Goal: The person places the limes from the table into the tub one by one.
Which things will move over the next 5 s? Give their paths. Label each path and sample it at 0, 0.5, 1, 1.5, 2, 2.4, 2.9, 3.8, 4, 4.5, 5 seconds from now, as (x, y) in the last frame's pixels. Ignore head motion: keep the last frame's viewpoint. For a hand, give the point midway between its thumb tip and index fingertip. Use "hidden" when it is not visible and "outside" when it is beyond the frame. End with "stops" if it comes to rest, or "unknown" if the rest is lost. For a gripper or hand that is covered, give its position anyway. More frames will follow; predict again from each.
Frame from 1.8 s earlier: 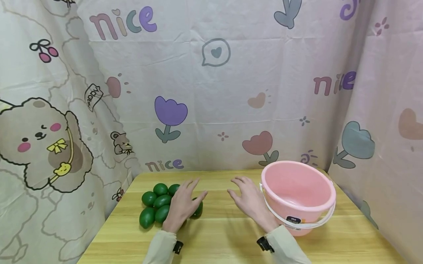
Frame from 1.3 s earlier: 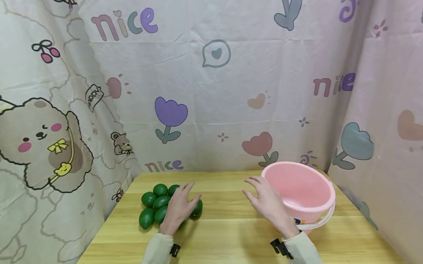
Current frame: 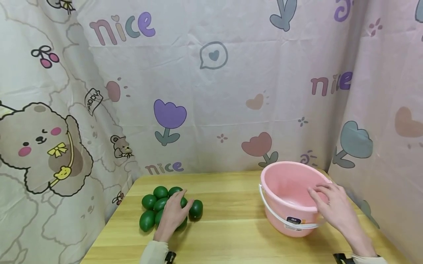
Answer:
green lime: (196, 210) (196, 210) (196, 210) (197, 208) (200, 208) (201, 209) (202, 208) (203, 205) (204, 201) (210, 197) (223, 188)
left hand: (185, 196) (184, 199) (192, 205) (195, 207) (197, 208) (198, 209) (199, 210) (201, 207) (204, 203) (213, 199) (226, 189)
right hand: (308, 191) (317, 206) (321, 209) (321, 209) (318, 208) stops

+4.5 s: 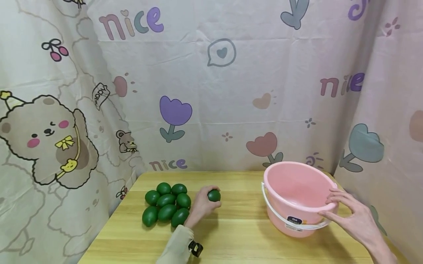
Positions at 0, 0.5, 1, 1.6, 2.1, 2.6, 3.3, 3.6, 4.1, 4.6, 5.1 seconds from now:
green lime: (213, 196) (227, 188) (234, 181) (252, 182) (268, 181) (277, 182) (278, 182) (278, 182) hidden hidden hidden
left hand: (216, 198) (230, 188) (235, 181) (255, 181) (271, 181) (280, 183) (281, 182) (281, 183) (279, 183) (279, 184) (272, 185)

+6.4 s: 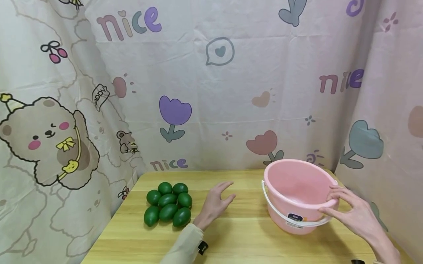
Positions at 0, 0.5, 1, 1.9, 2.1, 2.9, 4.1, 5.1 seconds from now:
green lime: (182, 217) (182, 217) (182, 217) (182, 217) (184, 215) (186, 215) (193, 206) (214, 199)
left hand: (231, 191) (218, 194) (201, 197) (182, 208) (181, 210) (185, 216) (192, 207) (216, 203)

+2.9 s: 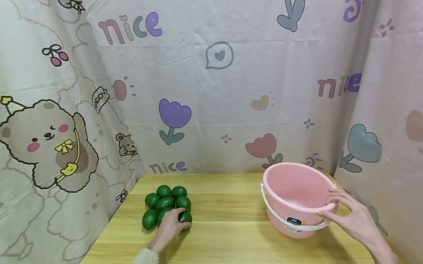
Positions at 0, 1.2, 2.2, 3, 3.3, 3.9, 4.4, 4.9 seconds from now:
green lime: (184, 219) (191, 208) (213, 202) (228, 200) (232, 197) (244, 191) (258, 188) (267, 187)
left hand: (183, 219) (190, 210) (215, 206) (230, 203) (233, 199) (246, 192) (260, 189) (270, 188)

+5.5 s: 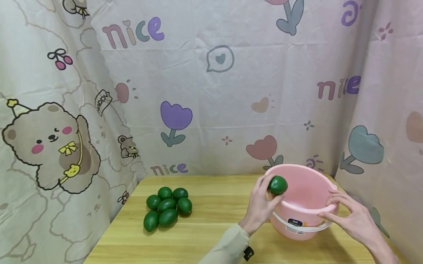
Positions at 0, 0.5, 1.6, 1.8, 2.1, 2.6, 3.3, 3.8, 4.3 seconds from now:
green lime: (278, 185) (278, 185) (286, 201) stops
left hand: (279, 186) (279, 185) (277, 187) (276, 187) (274, 187) (257, 188) (229, 194) (199, 191) (175, 194)

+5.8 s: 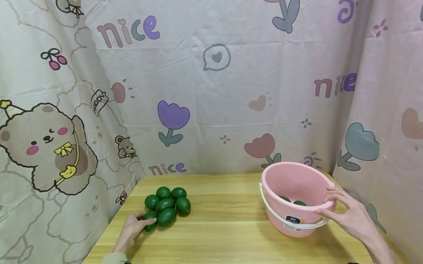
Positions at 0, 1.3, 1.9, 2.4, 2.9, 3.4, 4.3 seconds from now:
green lime: (150, 220) (154, 206) (158, 198) (166, 193) (182, 190) (198, 185) (222, 177)
left hand: (147, 218) (150, 204) (156, 195) (166, 188) (182, 188) (198, 183) (223, 177)

